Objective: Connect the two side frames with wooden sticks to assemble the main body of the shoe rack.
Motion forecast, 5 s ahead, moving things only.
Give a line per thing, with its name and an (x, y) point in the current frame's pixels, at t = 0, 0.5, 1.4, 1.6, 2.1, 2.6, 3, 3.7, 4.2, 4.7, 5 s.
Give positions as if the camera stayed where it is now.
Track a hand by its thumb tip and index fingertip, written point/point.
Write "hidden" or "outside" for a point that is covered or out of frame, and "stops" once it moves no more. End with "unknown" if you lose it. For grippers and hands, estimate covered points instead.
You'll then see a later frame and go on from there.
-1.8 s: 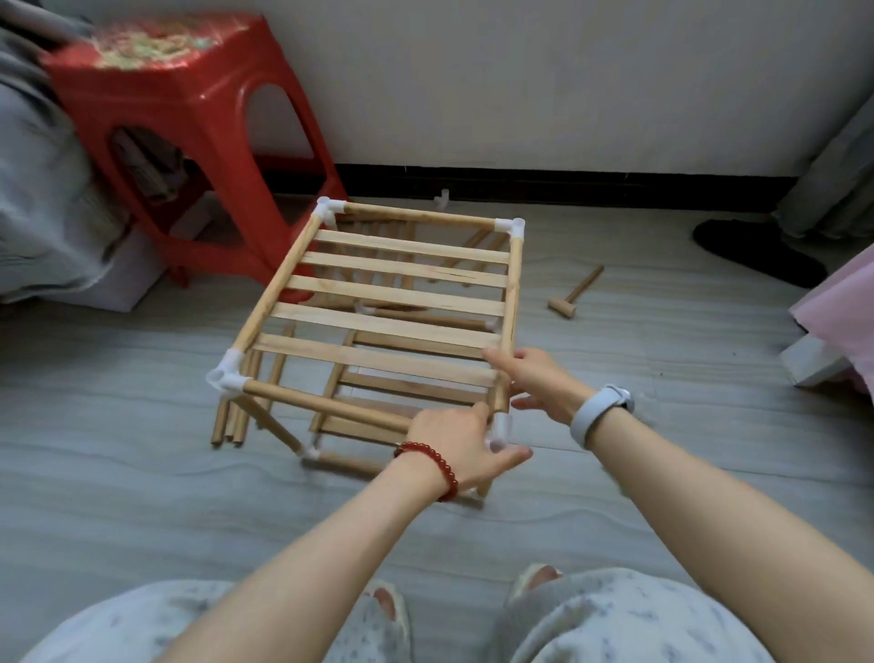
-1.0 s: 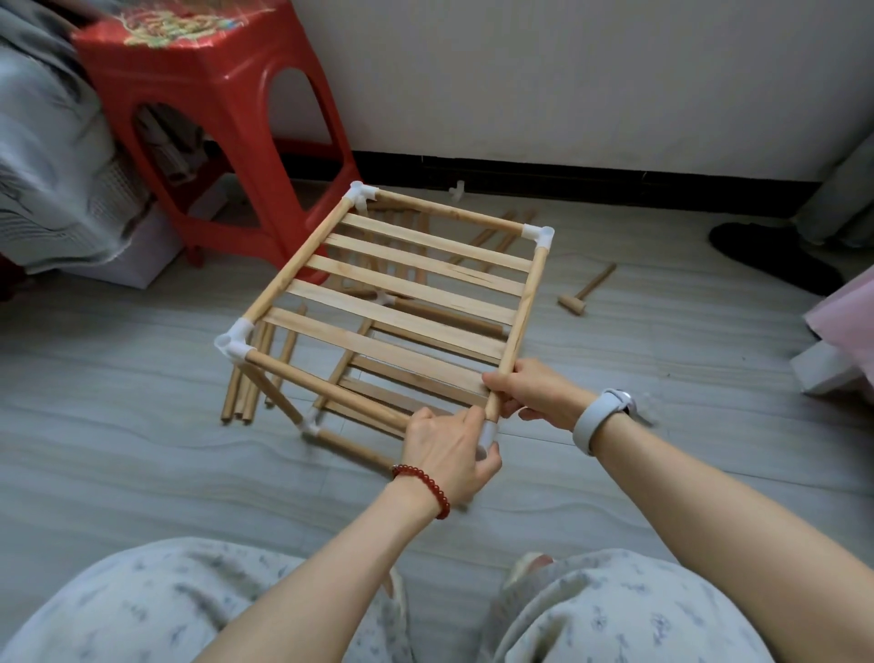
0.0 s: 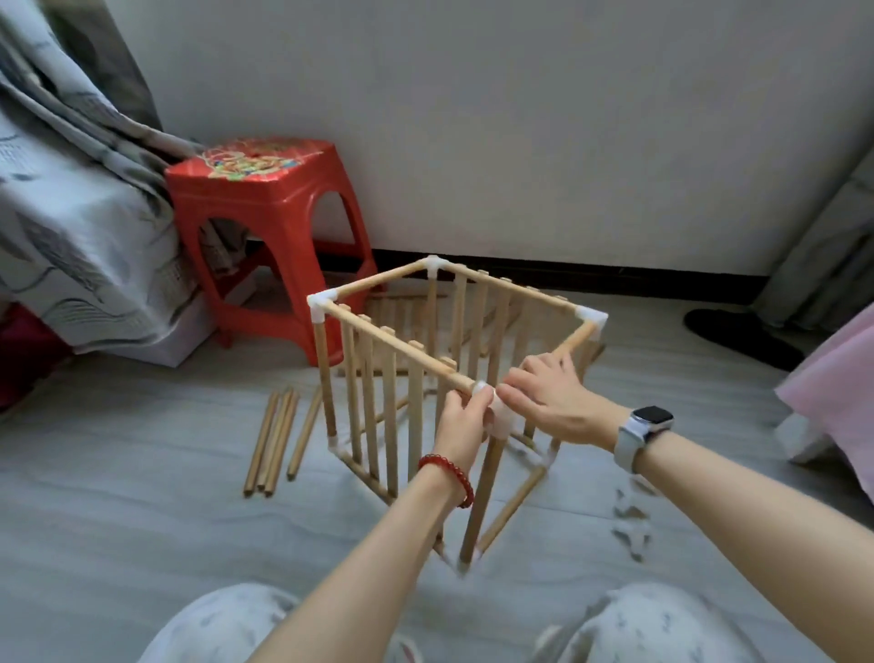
slatted wooden shoe rack frame: (451, 396) (454, 395) (456, 388) (456, 388) (452, 387) (442, 411) (434, 403) (445, 409) (477, 442) (456, 365) (455, 375)
left hand: (487, 384)/(490, 391) (527, 443)/(529, 442) (541, 450)/(525, 441) (538, 451)/(524, 443) (495, 445)/(509, 405) (532, 441)/(505, 441) (529, 437)/(504, 436) (421, 429)/(418, 431) (436, 295)/(448, 283) (437, 369)/(438, 378) (436, 381)/(437, 392)
right hand: (500, 386)/(509, 404) (570, 408)/(561, 404) (570, 403)/(575, 419) (569, 403)/(574, 419) (557, 395)/(558, 411) (566, 374)/(557, 395) (561, 375)/(552, 399) (499, 434)/(508, 426) (501, 334)/(495, 290) (454, 370)/(450, 359) (453, 407)/(451, 390)

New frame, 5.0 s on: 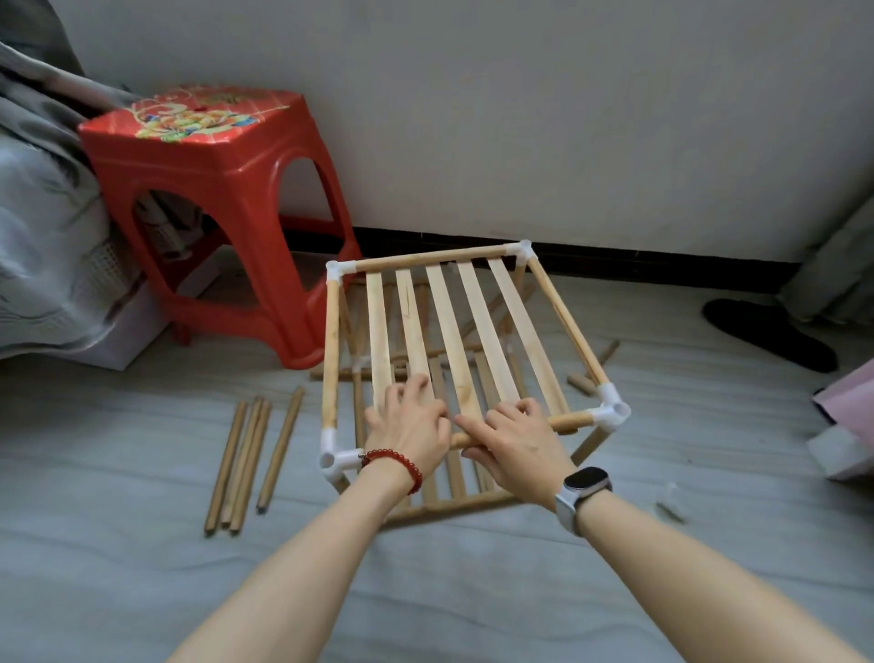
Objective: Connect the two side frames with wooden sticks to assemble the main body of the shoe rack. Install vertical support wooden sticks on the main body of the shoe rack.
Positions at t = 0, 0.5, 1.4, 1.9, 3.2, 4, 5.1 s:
slatted wooden shoe rack frame: (453, 380) (461, 428) (462, 410) (462, 410) (462, 410) (462, 410) (455, 417)
round wooden stick: (280, 450) (280, 450) (280, 450) (280, 450) (458, 348) (785, 399) (743, 382)
round wooden stick: (251, 466) (251, 466) (251, 466) (252, 448) (311, 251) (563, 323) (567, 376)
round wooden stick: (225, 466) (225, 466) (225, 466) (220, 450) (269, 257) (547, 326) (556, 375)
round wooden stick: (242, 462) (242, 462) (242, 462) (241, 445) (293, 236) (558, 308) (570, 369)
left hand: (440, 413)/(440, 425) (434, 463)/(440, 477) (189, 455)/(195, 435) (244, 481)/(218, 465) (331, 351)/(303, 328) (582, 399)/(551, 379) (555, 446)/(535, 428)
right hand: (464, 449)/(459, 424) (461, 511)/(460, 496) (245, 409)/(236, 391) (266, 477)/(283, 459) (442, 353)/(442, 339) (801, 334)/(805, 355) (713, 316)/(769, 361)

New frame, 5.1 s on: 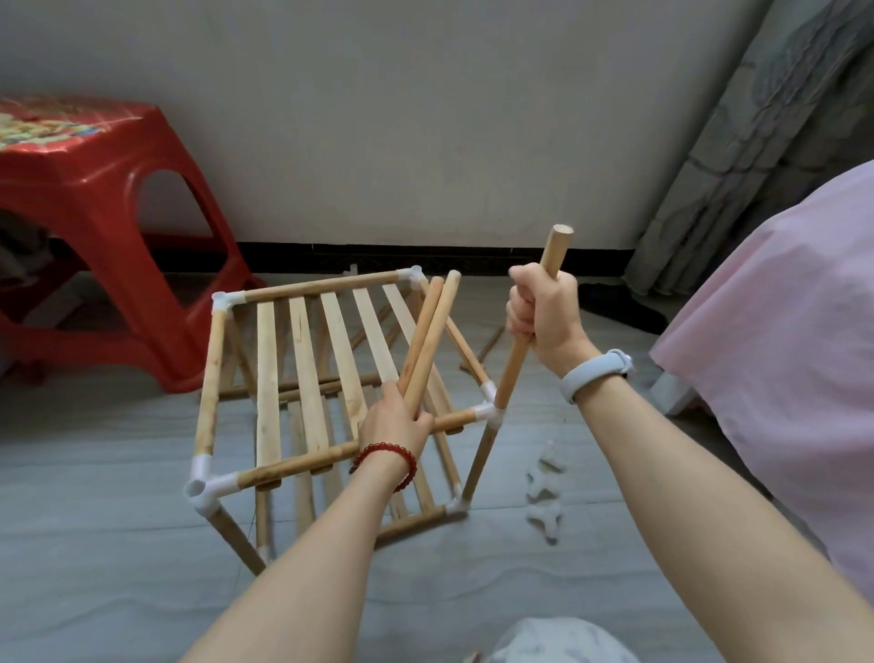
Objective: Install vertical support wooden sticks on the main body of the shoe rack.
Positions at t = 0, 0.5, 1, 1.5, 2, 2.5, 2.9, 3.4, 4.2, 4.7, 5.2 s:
slatted wooden shoe rack frame: (344, 407) (340, 407) (345, 410) (337, 411) (337, 411) (337, 411) (337, 411) (337, 411) (396, 412) (427, 402) (433, 412)
round wooden stick: (530, 319) (517, 314) (518, 329) (510, 202) stops
round wooden stick: (432, 349) (419, 351) (427, 355) (383, 343) (132, 397) outside outside outside (558, 392) (605, 360) (613, 353)
round wooden stick: (417, 346) (404, 348) (413, 347) (376, 279) (49, 437) (86, 459) outside outside (251, 318) (383, 291) (350, 295)
round wooden stick: (433, 342) (421, 344) (430, 348) (388, 284) (14, 432) (61, 453) outside outside (227, 305) (365, 282) (315, 292)
left hand: (421, 408)/(403, 396) (416, 410)/(397, 397) (420, 409)/(407, 393) (394, 372)/(389, 366) (75, 491)/(78, 518) (110, 509)/(116, 523) (13, 512)/(17, 533) outside (255, 377)/(259, 401) (380, 347)/(381, 364) (360, 361)/(364, 375)
right hand: (509, 273)/(539, 298) (508, 269)/(503, 307) (496, 290)/(503, 316) (428, 284)/(408, 312) (201, 291)/(192, 332) (65, 391)/(73, 416) (41, 352)/(50, 400) (64, 381)/(70, 407) (559, 290)/(546, 326) (595, 299)/(590, 323) (557, 406)/(564, 415)

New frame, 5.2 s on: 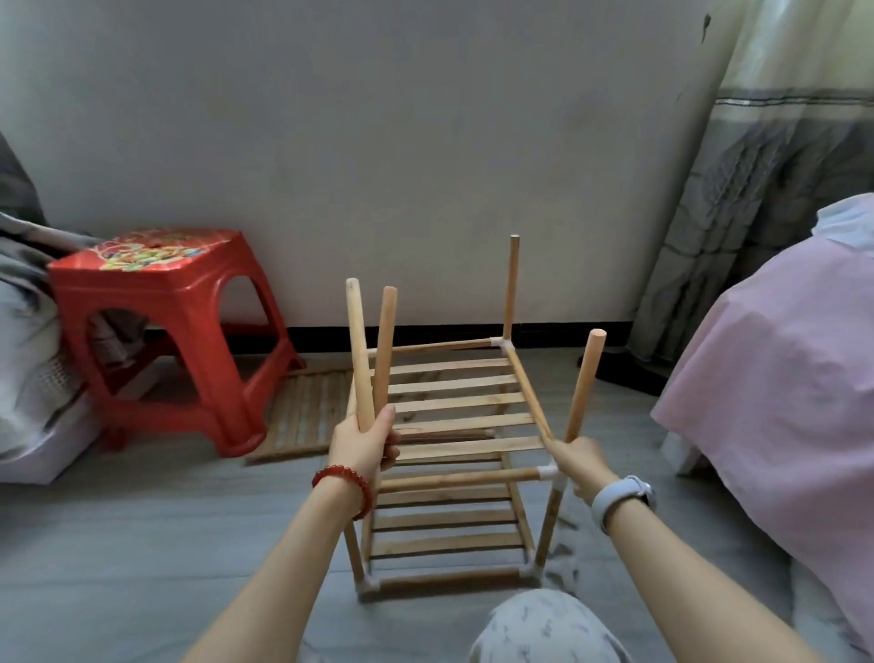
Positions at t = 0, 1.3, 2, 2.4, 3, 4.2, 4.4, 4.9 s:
slatted wooden shoe rack frame: (448, 458) (440, 480) (440, 480) (440, 480) (440, 480) (483, 421) stops
round wooden stick: (580, 398) (624, 305) stops
round wooden stick: (384, 358) (393, 423) (409, 468) (408, 470) (423, 462) (583, 411) (588, 408) (614, 427)
round wooden stick: (361, 357) (376, 398) (321, 376) (320, 376) (296, 390) (484, 394) stops
left hand: (390, 405)/(393, 416) (382, 443)/(389, 460) (329, 422)/(330, 441) (331, 421)/(332, 440) (313, 434)/(311, 456) (483, 437)/(484, 448) stops
right hand: (547, 446)/(555, 455) (414, 377)/(405, 376) (381, 432)/(409, 457) (380, 442)/(402, 460) (392, 434)/(415, 448) (578, 362)/(575, 383) (595, 337)/(583, 366) (620, 366)/(609, 381)

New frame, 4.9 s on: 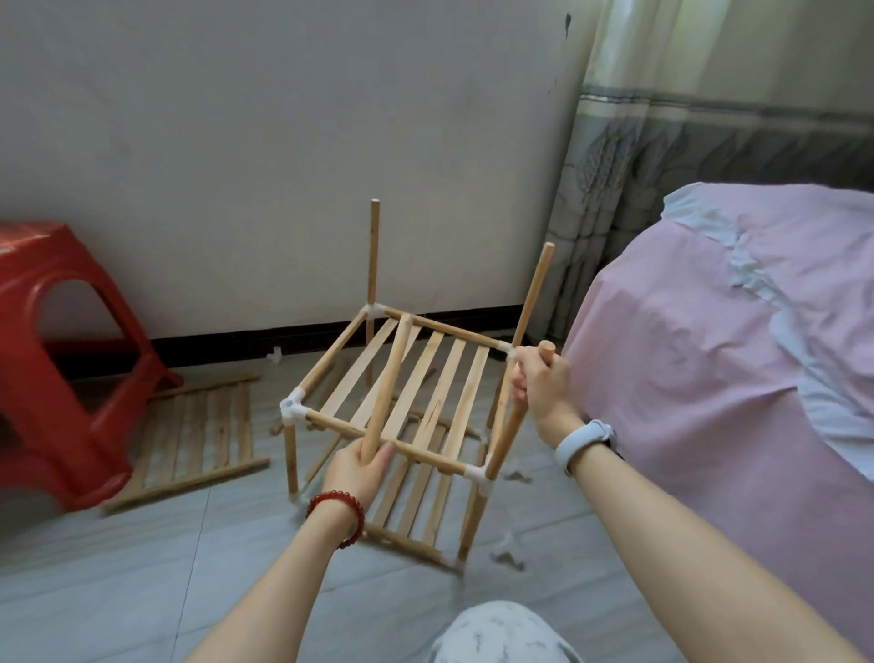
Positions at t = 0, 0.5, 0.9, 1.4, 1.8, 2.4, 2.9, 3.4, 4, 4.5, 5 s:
slatted wooden shoe rack frame: (399, 421) (378, 424) (388, 418) (397, 449) (387, 452) (387, 452) (387, 452) (387, 450) (374, 474) (384, 448) (384, 451)
round wooden stick: (518, 410) (501, 307) stops
round wooden stick: (386, 390) (274, 356) (174, 411) (249, 417) (311, 418) (323, 420) (317, 415) (355, 421) (461, 397) (549, 404) (524, 420)
left hand: (390, 437)/(394, 448) (290, 424)/(293, 415) (215, 427)/(218, 426) (278, 453)/(272, 445) (320, 470)/(315, 463) (251, 491)/(245, 466) (234, 499)/(239, 482) (280, 508)/(308, 463) (344, 554)/(332, 533) (460, 496)/(447, 489) (444, 491)/(435, 484)
right hand: (519, 348)/(510, 365) (377, 403)/(362, 393) (343, 450)/(341, 420) (388, 480)/(374, 475) (279, 352)/(275, 353) (277, 352)/(289, 387) (255, 361)/(276, 395) (319, 375)/(335, 399) (446, 345)/(457, 368) (551, 342)/(565, 369) (509, 364)/(527, 398)

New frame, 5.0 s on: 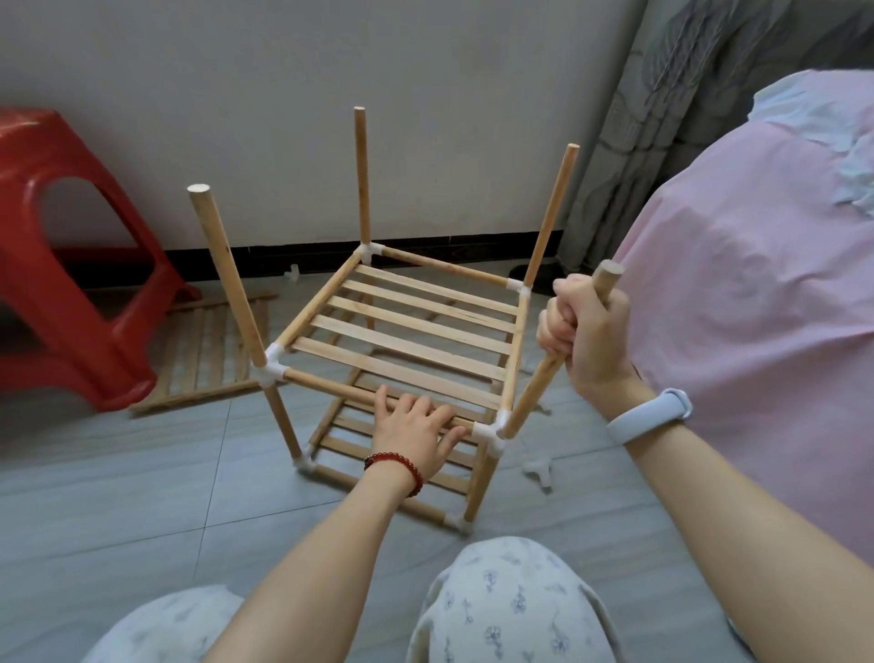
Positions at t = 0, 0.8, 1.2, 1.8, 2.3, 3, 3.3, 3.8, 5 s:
slatted wooden shoe rack frame: (400, 376) (400, 378) (399, 374) (398, 375) (396, 372) (364, 338) (350, 337) stops
round wooden stick: (557, 351) (545, 350) (563, 351) (549, 352) (543, 346) (498, 275) (485, 256) stops
white plastic three-way connector: (539, 472) (539, 472) (539, 472) (539, 472) (539, 472) (539, 472) (539, 472) (543, 438) (549, 441)
left hand: (462, 420)/(452, 412) (457, 430)/(445, 424) (466, 416)/(453, 412) (467, 417)/(455, 417) (465, 410)/(450, 412) (448, 353)/(437, 332) (483, 457)/(486, 420) (509, 429)/(510, 411) (517, 421)/(520, 423)
right hand: (552, 281)/(572, 321) (524, 295)/(565, 316) (573, 271)/(565, 305) (536, 283)/(551, 320) (532, 287)/(536, 313) (486, 256)/(490, 258) (542, 417)/(539, 405) (545, 442)/(544, 432) (551, 442)/(545, 432)

